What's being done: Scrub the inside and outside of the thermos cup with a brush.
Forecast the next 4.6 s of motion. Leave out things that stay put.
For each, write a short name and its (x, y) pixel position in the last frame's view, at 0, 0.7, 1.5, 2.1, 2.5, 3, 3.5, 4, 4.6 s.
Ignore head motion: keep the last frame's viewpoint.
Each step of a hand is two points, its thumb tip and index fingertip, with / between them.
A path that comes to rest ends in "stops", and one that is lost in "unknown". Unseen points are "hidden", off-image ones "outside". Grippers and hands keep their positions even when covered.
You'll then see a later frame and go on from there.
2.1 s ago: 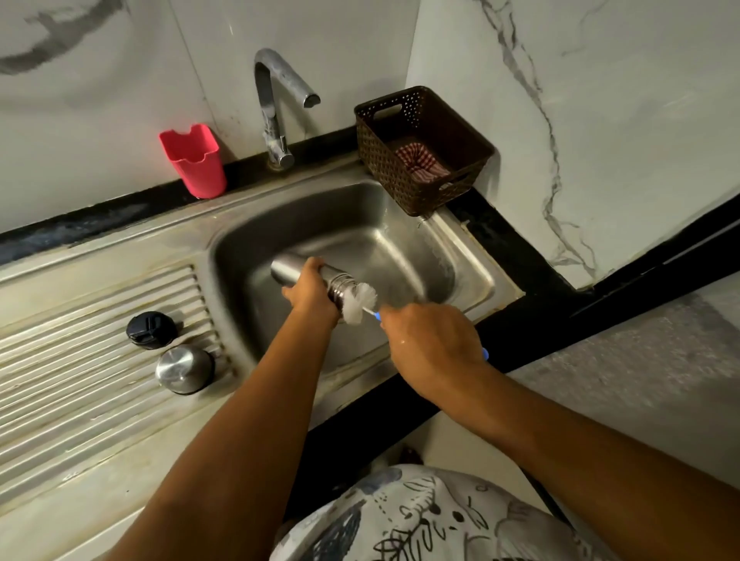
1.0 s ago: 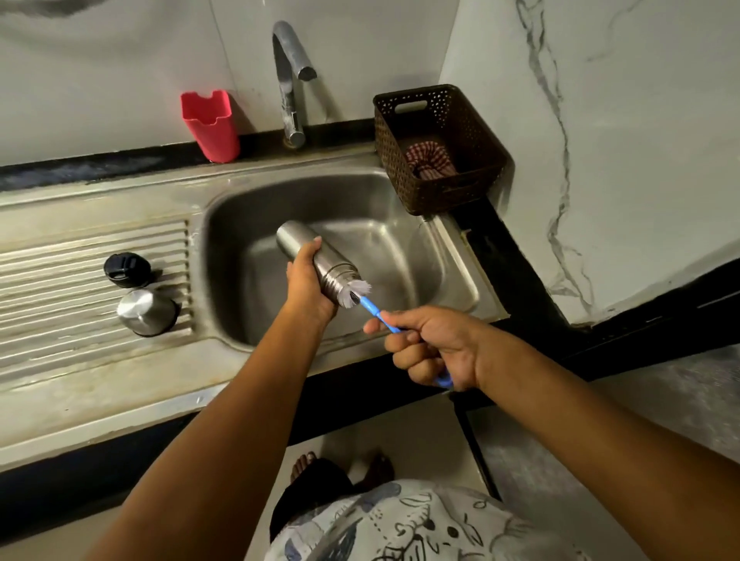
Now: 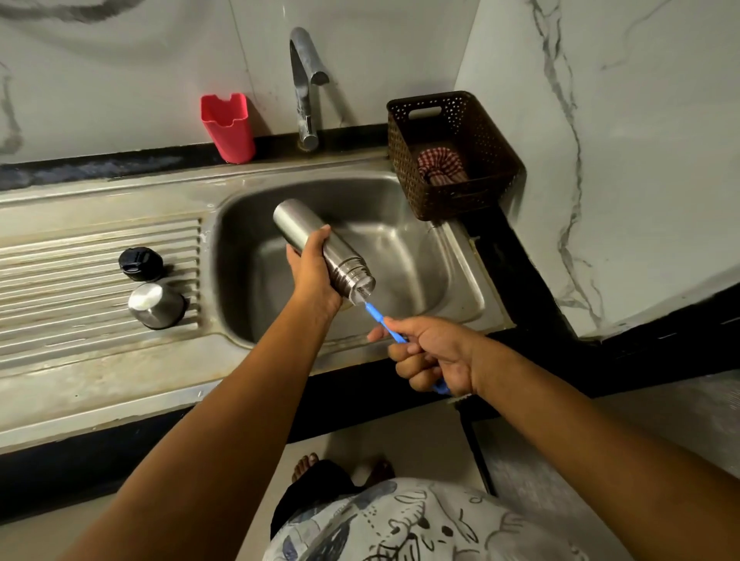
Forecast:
stainless steel thermos bottle: (323, 246) (324, 263) (317, 270) (314, 262) (308, 257) (316, 268) (299, 275) (304, 277) (308, 269)
blue and white bottle brush: (365, 302) (369, 311) (379, 302) (379, 299) (360, 314) (362, 309) (369, 318) (357, 318) (358, 319)
left hand: (332, 230)/(313, 240) (333, 248)/(299, 260) (327, 250)/(292, 270) (325, 241)/(283, 268) (314, 243)/(328, 257) (329, 247)/(319, 264) (313, 257)/(268, 280) (313, 259)/(279, 281) (318, 246)/(305, 267)
right hand: (387, 321)/(374, 340) (393, 322)/(384, 338) (405, 316)/(403, 325) (416, 319)/(408, 302) (383, 338)/(361, 351) (389, 324)/(383, 338) (412, 330)/(400, 313) (398, 325)/(386, 308) (387, 337)/(371, 352)

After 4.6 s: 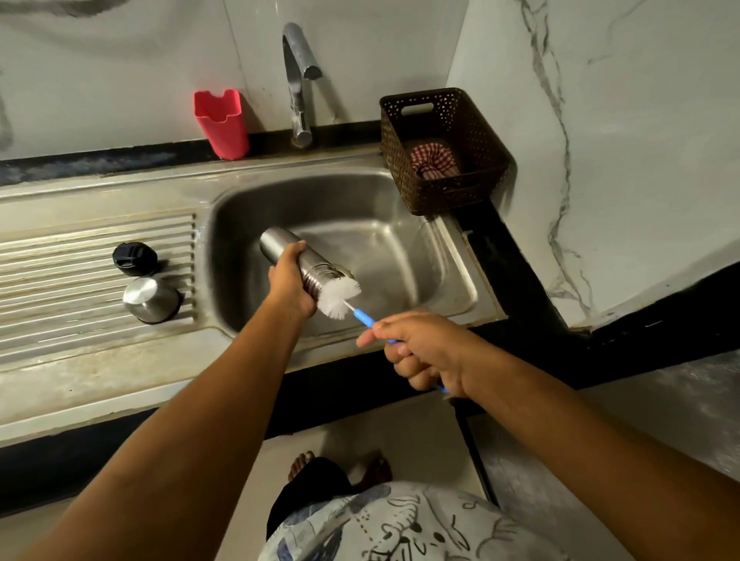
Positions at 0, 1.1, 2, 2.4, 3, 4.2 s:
stainless steel thermos bottle: (303, 264) (307, 258) (302, 263) (320, 264) (316, 270) (288, 258)
blue and white bottle brush: (353, 310) (351, 290) (354, 301) (361, 295) (359, 300) (329, 280)
left hand: (313, 240)/(300, 262) (302, 240)/(327, 250) (311, 244)/(302, 264) (328, 244)/(303, 260) (324, 249)/(296, 271) (291, 228)/(281, 255)
right hand: (381, 328)/(365, 342) (364, 306)/(350, 319) (383, 315)/(385, 320) (395, 304)/(382, 288) (391, 304)/(386, 291) (360, 288)/(359, 292)

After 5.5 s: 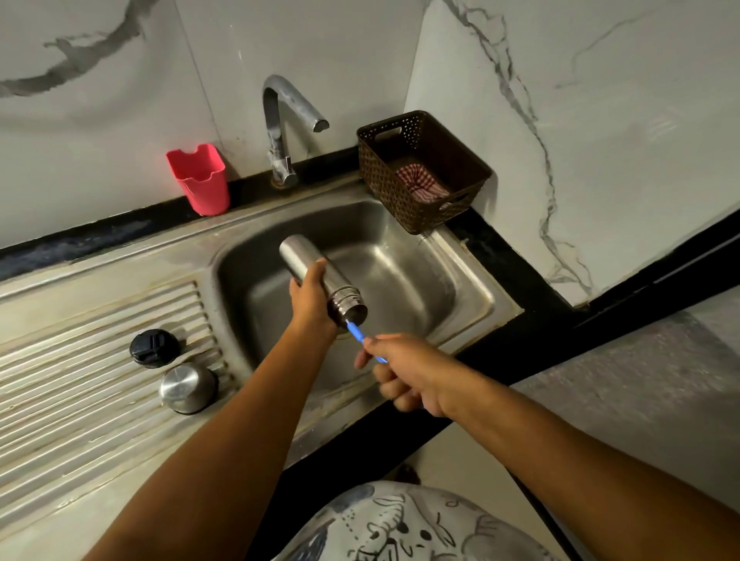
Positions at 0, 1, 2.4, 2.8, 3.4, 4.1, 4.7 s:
stainless steel thermos bottle: (321, 276) (330, 263) (333, 281) (345, 282) (327, 281) (324, 283) (310, 293)
blue and white bottle brush: (350, 325) (380, 310) (431, 304) (456, 305) (480, 289) (403, 286) (373, 307)
left hand: (327, 260)/(317, 276) (321, 261)/(300, 253) (365, 302)/(365, 269) (370, 298)/(377, 274) (361, 298)/(352, 268) (282, 229)/(312, 245) (274, 243)/(306, 258)
right hand: (371, 338)/(364, 359) (397, 321)/(383, 341) (466, 335)/(470, 328) (492, 330)/(494, 324) (502, 297)/(499, 305) (422, 300)/(409, 306) (388, 322)/(380, 329)

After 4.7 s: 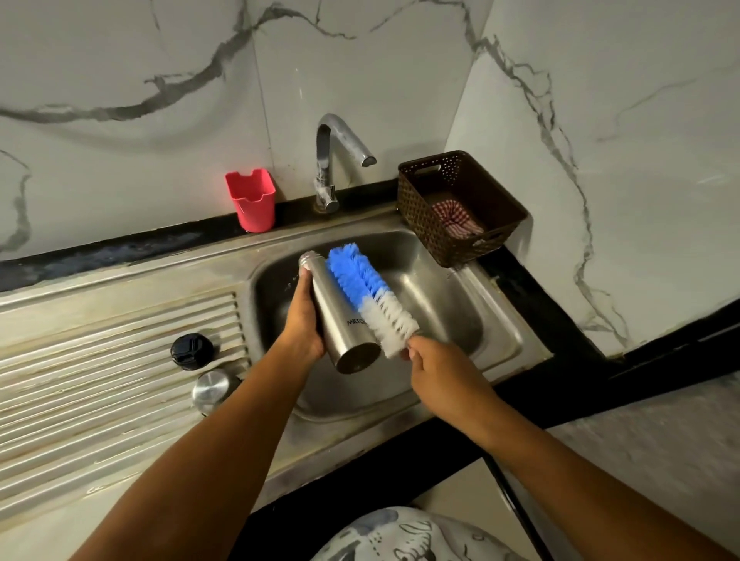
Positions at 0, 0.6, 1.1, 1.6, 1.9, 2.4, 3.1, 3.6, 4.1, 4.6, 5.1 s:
stainless steel thermos bottle: (340, 315) (363, 317) (367, 323) (359, 307) (366, 308) (378, 324) (363, 339) (343, 328) (338, 330) (364, 327) (363, 326)
blue and white bottle brush: (401, 334) (406, 330) (412, 332) (413, 361) (418, 337) (417, 328) (434, 312) (439, 320) (432, 319) stops
left hand: (312, 264)/(340, 280) (353, 270)/(368, 293) (359, 279)/(368, 298) (344, 273)/(360, 292) (350, 273)/(373, 293) (358, 281)/(387, 301) (384, 306)/(365, 295) (378, 331)/(355, 303) (376, 333)/(359, 296) (387, 323)/(360, 295) (389, 328)/(366, 287)
right hand: (414, 351)/(405, 357) (412, 348)/(407, 350) (420, 356)/(417, 354) (420, 377)/(417, 382) (430, 353)/(424, 354) (423, 347)/(418, 339) (446, 329)/(448, 320) (464, 340)/(465, 329) (456, 338)/(459, 325) (442, 322)/(422, 328) (436, 330)/(421, 335)

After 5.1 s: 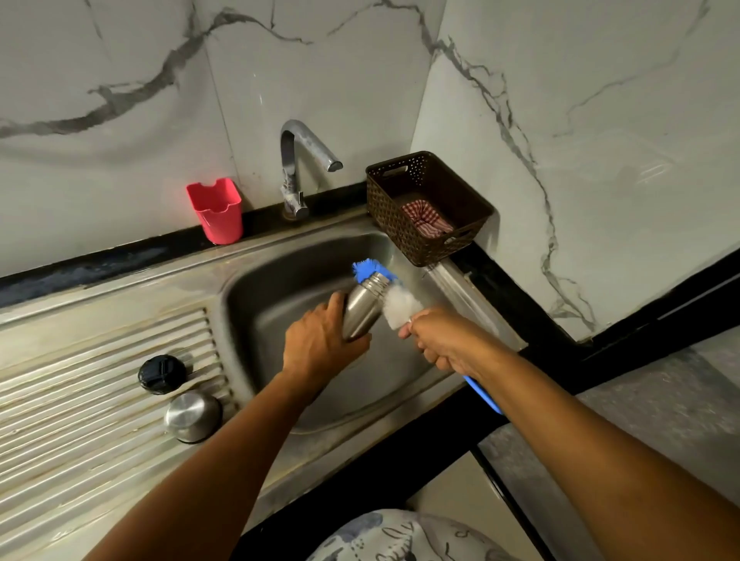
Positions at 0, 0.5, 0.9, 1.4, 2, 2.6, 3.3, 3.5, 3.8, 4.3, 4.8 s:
stainless steel thermos bottle: (342, 332) (323, 342) (322, 345) (325, 327) (328, 332) (348, 334) (331, 341) (314, 340) (331, 324) (274, 302) (213, 277)
blue and white bottle brush: (409, 319) (416, 314) (417, 318) (413, 303) (424, 287) (408, 318) (392, 289) (401, 299) (387, 266) (356, 281) (356, 293)
left hand: (368, 332)/(342, 293) (358, 317)/(344, 305) (355, 319)/(343, 309) (356, 335)/(350, 287) (356, 347)/(345, 296) (372, 340)/(351, 301) (363, 326)/(341, 296) (348, 322)/(322, 294) (356, 340)/(342, 289) (301, 310)/(271, 270) (242, 278)/(195, 247)
right hand: (415, 330)/(400, 336) (429, 323)/(426, 324) (430, 331)/(426, 325) (432, 323)/(437, 313) (433, 299)/(429, 307) (411, 319)/(394, 327) (411, 301)/(406, 296) (419, 315)/(415, 309) (399, 276)/(400, 277) (364, 285)/(352, 303) (366, 297)/(350, 312)

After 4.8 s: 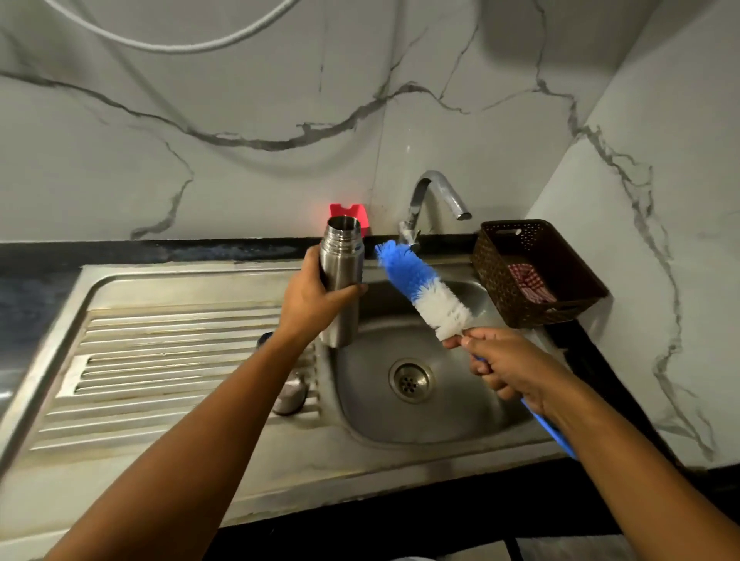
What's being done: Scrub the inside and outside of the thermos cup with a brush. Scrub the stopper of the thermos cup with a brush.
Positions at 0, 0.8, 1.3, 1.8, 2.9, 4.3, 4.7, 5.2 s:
stainless steel thermos bottle: (341, 281) (268, 274) stops
blue and white bottle brush: (458, 331) (422, 349) (411, 354) (400, 362) (480, 350) (468, 351) (462, 340) (478, 341)
black thermos stopper: (265, 340) (265, 340) (265, 340) (267, 342) (431, 349) (411, 351) (422, 352) (404, 350)
left hand: (365, 288)/(336, 253) (296, 281)/(259, 250) (295, 293)/(253, 258) (288, 344)/(256, 342) (438, 342)/(433, 344) (423, 352)/(418, 349) (435, 359)/(427, 349) (413, 347)/(401, 344)
right hand: (466, 337)/(447, 346) (428, 355)/(411, 363) (418, 358)/(401, 368) (407, 368)/(390, 378) (499, 363)/(488, 355) (487, 361)/(480, 356) (480, 352)/(474, 345) (493, 347)/(484, 342)

